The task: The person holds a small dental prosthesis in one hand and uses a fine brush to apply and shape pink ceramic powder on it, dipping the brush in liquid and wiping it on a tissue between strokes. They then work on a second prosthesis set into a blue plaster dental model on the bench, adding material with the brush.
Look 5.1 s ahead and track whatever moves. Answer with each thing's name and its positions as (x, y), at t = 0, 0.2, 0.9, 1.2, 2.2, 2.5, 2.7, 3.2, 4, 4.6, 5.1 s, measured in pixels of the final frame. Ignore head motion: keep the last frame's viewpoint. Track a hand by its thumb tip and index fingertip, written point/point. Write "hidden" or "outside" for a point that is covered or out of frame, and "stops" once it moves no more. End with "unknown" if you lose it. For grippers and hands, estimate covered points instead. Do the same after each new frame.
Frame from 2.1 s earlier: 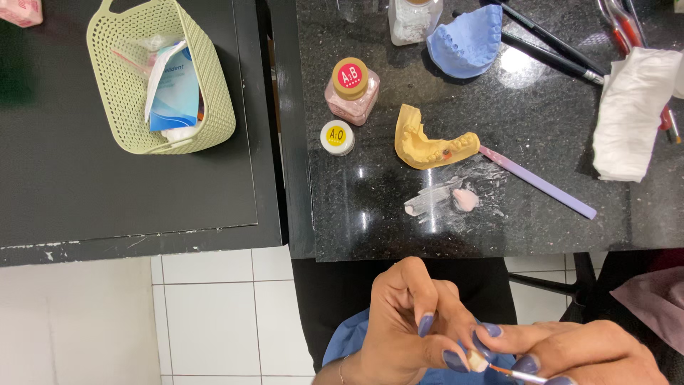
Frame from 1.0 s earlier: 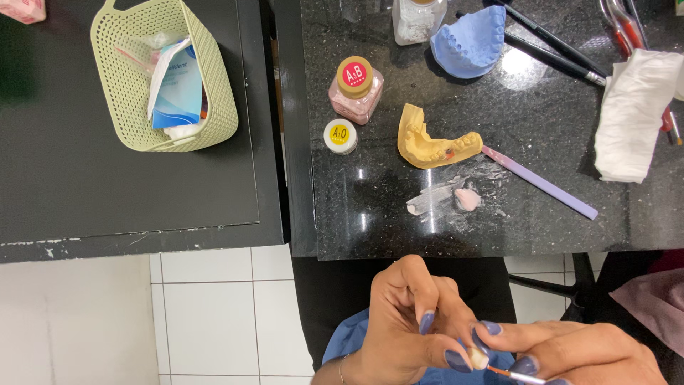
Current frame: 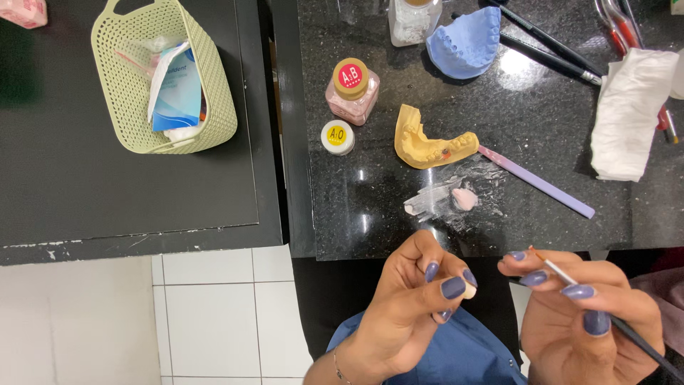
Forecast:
small ivory dental crown: (468, 290) (467, 273) (459, 233) (464, 231) (440, 233) (434, 243) (429, 229) (431, 229) (425, 225) (428, 226) (433, 228)
fine black-handled brush: (615, 320) (614, 296) hidden hidden (668, 206) (662, 198) (601, 233) (598, 222) (592, 205) (592, 190) (591, 194)
left hand: (455, 284)/(427, 270) (454, 269)/(423, 256) (444, 231)/(428, 229) (454, 230)/(433, 232) (424, 228)/(418, 235) (419, 239)/(411, 242) (413, 227)/(401, 250) (419, 228)/(399, 252) (411, 224)/(403, 239) (414, 224)/(405, 239) (421, 227)/(403, 250)
right hand: (597, 314)/(574, 299) (595, 284)/(576, 269) (673, 216)/(660, 200) (678, 200)/(668, 186) (651, 209)/(655, 197) (654, 212)/(654, 200) (580, 220)/(570, 194) unknown

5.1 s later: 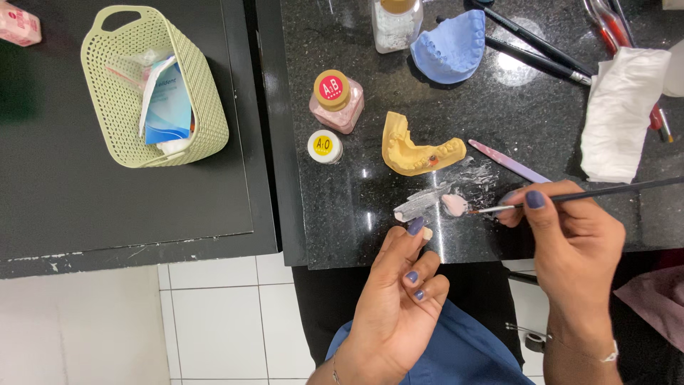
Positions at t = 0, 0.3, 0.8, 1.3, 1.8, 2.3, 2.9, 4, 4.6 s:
small ivory dental crown: (426, 233) (452, 259) (474, 278) (480, 285) (486, 292) (489, 296) (471, 283) (456, 263) (472, 275)
fine black-handled brush: (586, 195) (602, 290) (603, 309) (602, 301) (604, 295) (608, 294) (616, 287) (579, 237) (583, 278)
left hand: (414, 232)/(396, 256) (440, 258)/(413, 275) (457, 274)/(438, 279) (464, 278)/(437, 285) (467, 284)/(440, 296) (468, 285)/(445, 298) (450, 278)/(431, 283) (444, 263)/(429, 268) (456, 270)/(438, 283)
right hand: (530, 194)/(516, 203) (537, 286)/(550, 278) (533, 301)/(550, 296) (541, 302)/(556, 296) (546, 295)/(561, 295) (546, 295)/(564, 299) (545, 270)/(561, 258) (539, 243)/(529, 239) (536, 286)/(538, 283)

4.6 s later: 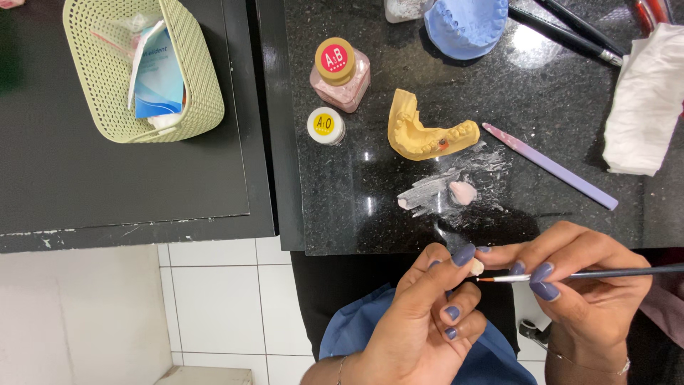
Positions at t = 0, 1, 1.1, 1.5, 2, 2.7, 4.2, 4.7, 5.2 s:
small ivory dental crown: (476, 267) (479, 272) (480, 272) (483, 273) (484, 277) (484, 277) (487, 279) stops
fine black-handled brush: (593, 275) (599, 287) (599, 287) (601, 301) (603, 312) (606, 319) (602, 297) (608, 311) (613, 331)
left hand: (459, 261)/(440, 274) (462, 264)/(441, 276) (462, 263)/(441, 275) (464, 262)/(447, 275) (466, 266)/(446, 276) (466, 268)/(445, 276) (470, 266)/(446, 277) stops
right hand: (542, 280)/(544, 278) (545, 282)/(553, 280) (543, 281)/(553, 282) (548, 285)/(558, 288) (551, 296)/(565, 292) (547, 306)/(560, 298) (546, 287)/(559, 293) (562, 299)/(578, 294) (564, 319)/(578, 310)

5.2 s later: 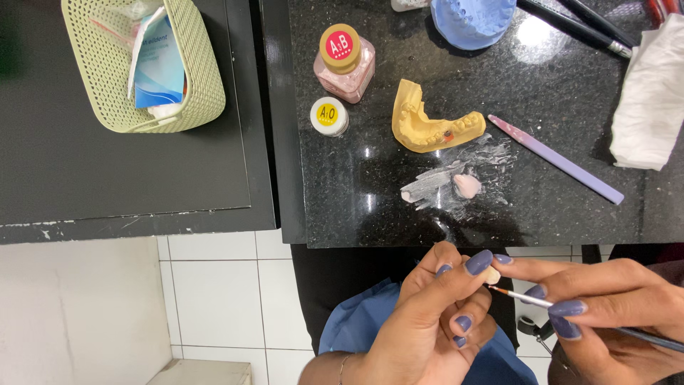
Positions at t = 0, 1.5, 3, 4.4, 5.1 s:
fine black-handled brush: (615, 326) (556, 326) (545, 327) (553, 331) (553, 331)
left hand: (475, 263)/(447, 273) (474, 266)/(446, 278) (478, 274)/(445, 281) stops
right hand: (565, 314)/(580, 305) (546, 325)/(536, 342) (556, 354)/(558, 335) (559, 336)/(527, 314) (565, 344)/(530, 305)

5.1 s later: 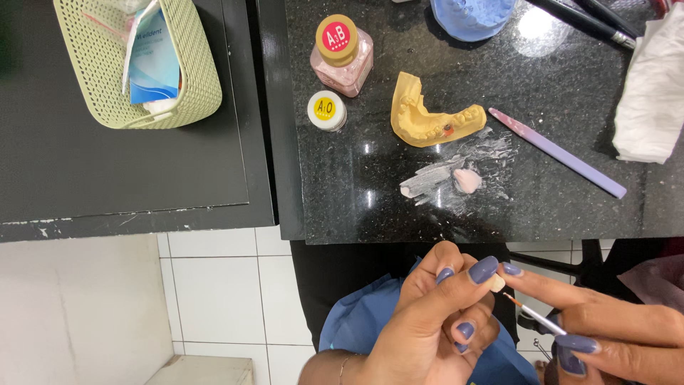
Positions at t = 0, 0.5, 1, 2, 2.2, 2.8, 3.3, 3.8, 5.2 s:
small ivory dental crown: (497, 283) (498, 283) (497, 282) (497, 282) (495, 280) (496, 277) (472, 232) (501, 254) (504, 299)
fine black-handled brush: (553, 326) (550, 328) (550, 328) (550, 328) (537, 326) (554, 322) (626, 282) (616, 295) (557, 347)
left hand: (477, 274)/(444, 280) (477, 273)/(445, 278) (478, 272)/(445, 276) (476, 270)/(445, 278) (475, 270)/(443, 279) (474, 267)/(443, 275) (462, 225)/(427, 212) (480, 251)/(456, 215) (479, 287)/(449, 255)
right hand: (565, 339)/(530, 300) (578, 345)/(543, 319) (571, 344)/(552, 338) (557, 324)/(562, 337) (552, 337)/(560, 346) (556, 311)/(539, 308) (604, 272)/(613, 269) (598, 284)/(597, 259) (564, 332)/(542, 312)

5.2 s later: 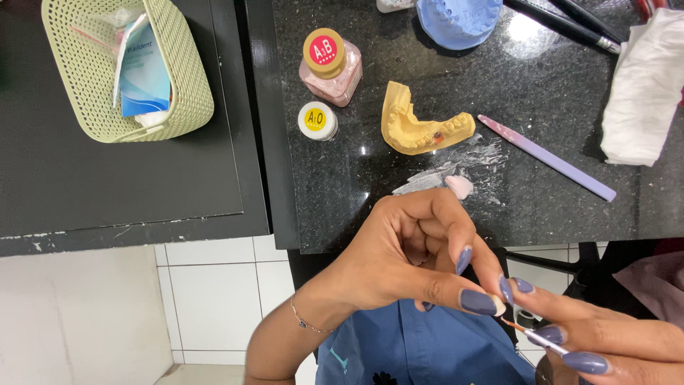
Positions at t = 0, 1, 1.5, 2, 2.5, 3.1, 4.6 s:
small ivory dental crown: (498, 306) (499, 309) (498, 311) (498, 312) (495, 311) (390, 181) (388, 156)
fine black-handled brush: (556, 348) (556, 353) (556, 356) (558, 356) (559, 349) (627, 87) (541, 101)
left hand: (473, 294)/(443, 262) (476, 293)/(444, 263) (473, 298)/(444, 267) (471, 300)/(441, 266) (468, 296)/(438, 266) (381, 178)/(363, 159) (390, 155)/(364, 149)
right hand: (563, 333)/(540, 313) (564, 344)/(538, 315) (568, 340)/(537, 318) (571, 344)/(536, 320) (549, 315)/(528, 306) (573, 179)/(589, 178) (620, 111)/(616, 58)

